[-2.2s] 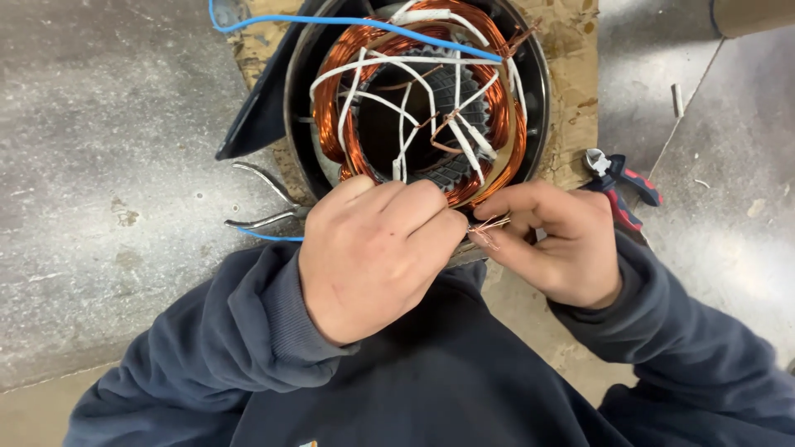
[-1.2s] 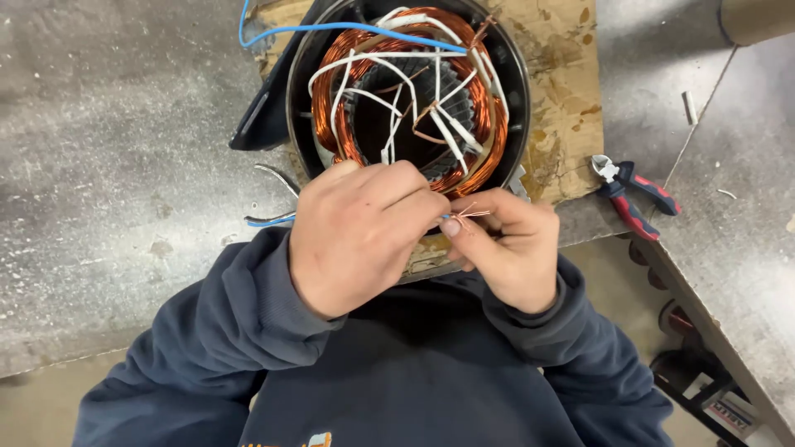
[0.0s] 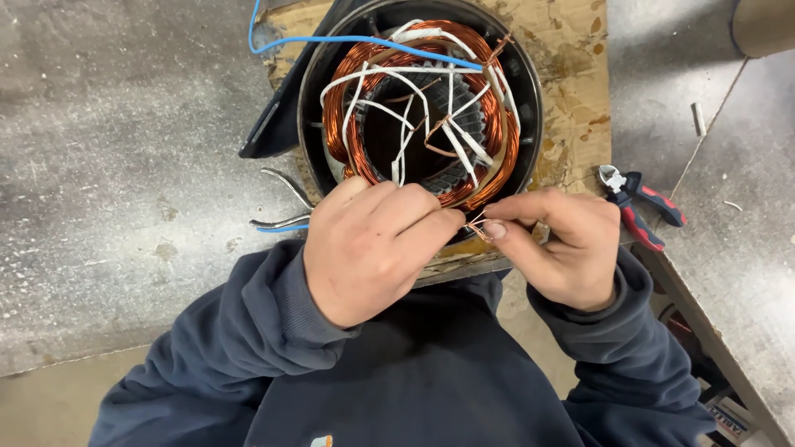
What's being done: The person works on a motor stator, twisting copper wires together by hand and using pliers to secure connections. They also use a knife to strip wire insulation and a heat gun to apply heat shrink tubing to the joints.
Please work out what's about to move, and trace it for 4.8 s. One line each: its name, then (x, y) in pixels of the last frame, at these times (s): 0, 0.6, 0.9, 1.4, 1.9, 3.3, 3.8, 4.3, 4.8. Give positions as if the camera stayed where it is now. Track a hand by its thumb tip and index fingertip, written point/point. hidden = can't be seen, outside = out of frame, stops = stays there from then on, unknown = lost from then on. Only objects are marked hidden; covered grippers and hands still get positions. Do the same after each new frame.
short blue wire with stripped end: (296, 227) (293, 229) (292, 229) (292, 226) (293, 228) (304, 225) (255, 217) (213, 210) (178, 204)
left hand: (431, 234)/(455, 214) (433, 232)/(453, 213) (432, 234)/(452, 215) (440, 229)/(446, 220) (438, 231)/(437, 234) (438, 240)/(457, 224) (335, 285)/(352, 272) (228, 188)/(239, 183) (360, 262)/(375, 243)
right hand: (493, 222)/(498, 210) (485, 224)/(491, 192) (485, 217)/(498, 193) (474, 230)/(477, 199) (479, 208)/(502, 220) (485, 253)/(479, 219) (502, 281)/(509, 254) (452, 250)/(455, 226) (440, 237)/(434, 223)

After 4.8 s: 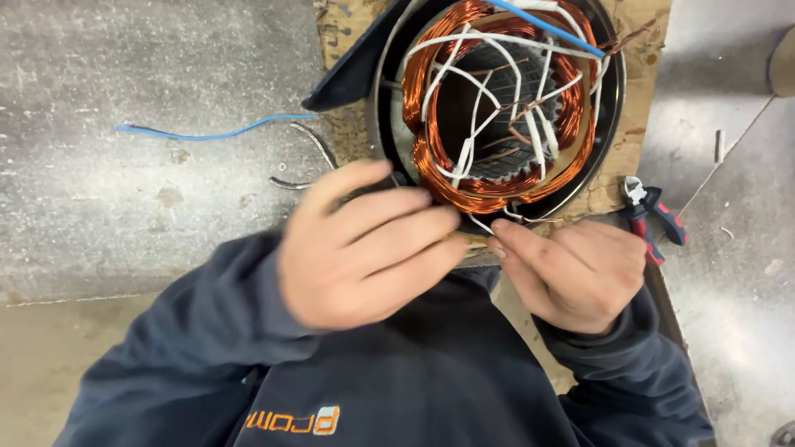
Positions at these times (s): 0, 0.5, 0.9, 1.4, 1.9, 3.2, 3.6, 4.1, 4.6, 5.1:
left hand: (423, 256)/(450, 240) (469, 242)/(485, 226) (468, 244)/(479, 231) (463, 254)/(471, 244) (469, 255)/(481, 247) (484, 275)/(497, 234) (483, 271)/(482, 267) (494, 254)/(504, 246) (509, 274)/(514, 244) (540, 320)/(522, 303)
right hand: (498, 238)/(501, 224) (509, 243)/(519, 239) (513, 275)/(534, 268) (462, 279)/(483, 265) (554, 290)/(603, 256) (494, 260)/(531, 226) (489, 245)/(512, 240) (534, 264)/(567, 252) (510, 243)/(534, 228) (582, 290)/(625, 278)

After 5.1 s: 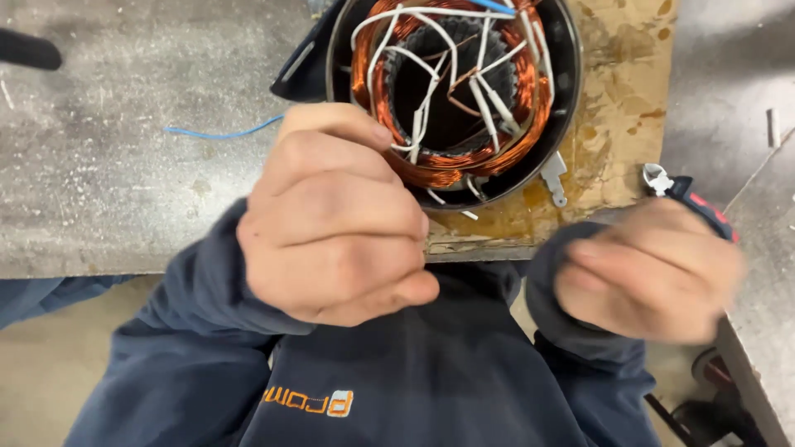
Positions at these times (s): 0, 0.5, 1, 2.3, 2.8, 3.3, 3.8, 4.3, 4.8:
left hand: (444, 252)/(416, 229) (422, 205)/(434, 190) (419, 198)/(420, 187) (412, 196)/(420, 175) (420, 198)/(402, 193) (407, 194)/(413, 170) (406, 189)/(409, 165) (417, 199)/(418, 161) (427, 209)/(428, 188)
right hand: (529, 246)/(570, 230) (476, 197)/(487, 182) (445, 195)/(457, 186) (449, 188)/(455, 181) (449, 195)/(466, 189) (454, 190)/(468, 173) (448, 182)/(460, 173) (490, 198)/(491, 185) (480, 196)/(466, 172)

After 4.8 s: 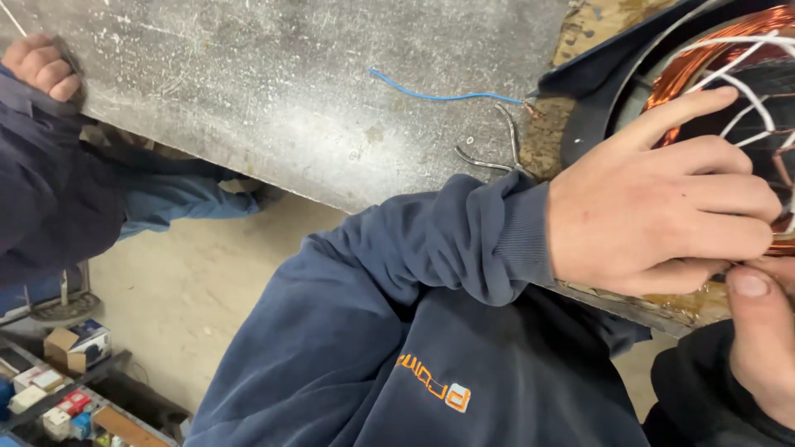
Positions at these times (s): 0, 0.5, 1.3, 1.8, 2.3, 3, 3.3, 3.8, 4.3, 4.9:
left hand: (714, 262)/(745, 245) (701, 270)/(735, 250) (695, 229)/(724, 231) (699, 234)/(730, 237) (751, 269)/(777, 273) (742, 283)/(774, 281) (756, 286)/(784, 280) (753, 296)/(779, 281) (758, 295)/(785, 282) (713, 291)/(749, 290)
right hand: (744, 264)/(726, 228) (766, 271)/(790, 266) outside outside outside outside outside (780, 318)/outside outside outside

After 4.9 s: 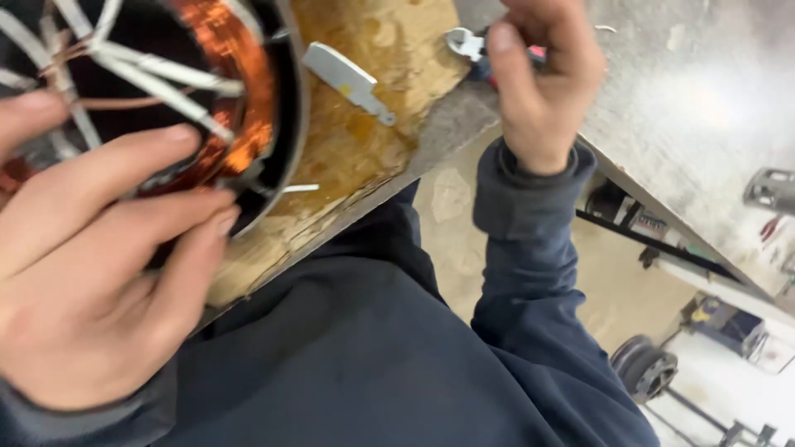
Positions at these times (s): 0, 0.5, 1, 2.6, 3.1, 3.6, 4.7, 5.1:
red and black side cutters: (497, 55) (562, 37) (476, 35) (454, 37) outside (373, 135) stops
left hand: (220, 216)/(219, 196) (137, 213)/(106, 212) (107, 204)/(94, 198) (102, 201)/(99, 181) (112, 203)/(103, 187) (134, 112)/(142, 87) (235, 136)/(225, 94) (178, 231)/(165, 218)
right hand: (494, 46)/(514, 14) (508, 79)/(531, 36) (415, 67)/outside (351, 47)/(343, 4) (497, 1)/outside outside outside (301, 205)/(218, 189)

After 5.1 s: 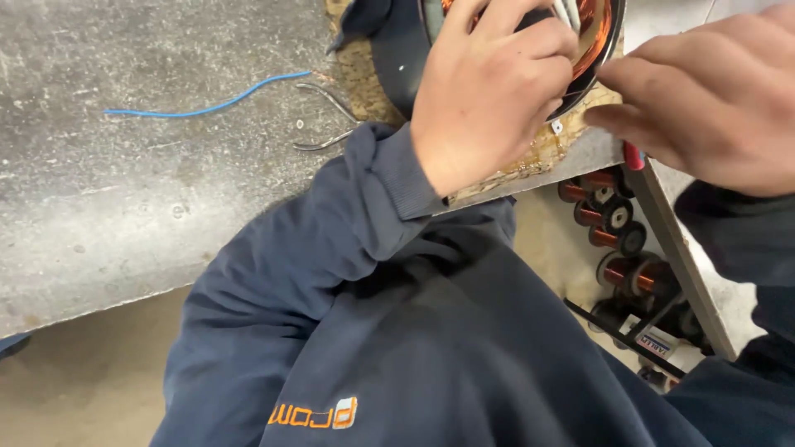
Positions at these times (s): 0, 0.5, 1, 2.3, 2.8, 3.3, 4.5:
left hand: (546, 87)/(555, 74) (545, 93)/(556, 77) (553, 104)/(563, 94) (542, 124)/(552, 114) (534, 113)/(549, 95) (545, 108)/(560, 90) (558, 81)/(579, 52)
right hand: (613, 100)/(610, 63) (599, 80)/(608, 75) (664, 113)/(611, 97) (612, 126)/(600, 111) (598, 125)/(578, 119) (618, 133)/(588, 115) (249, 83)/(260, 65)

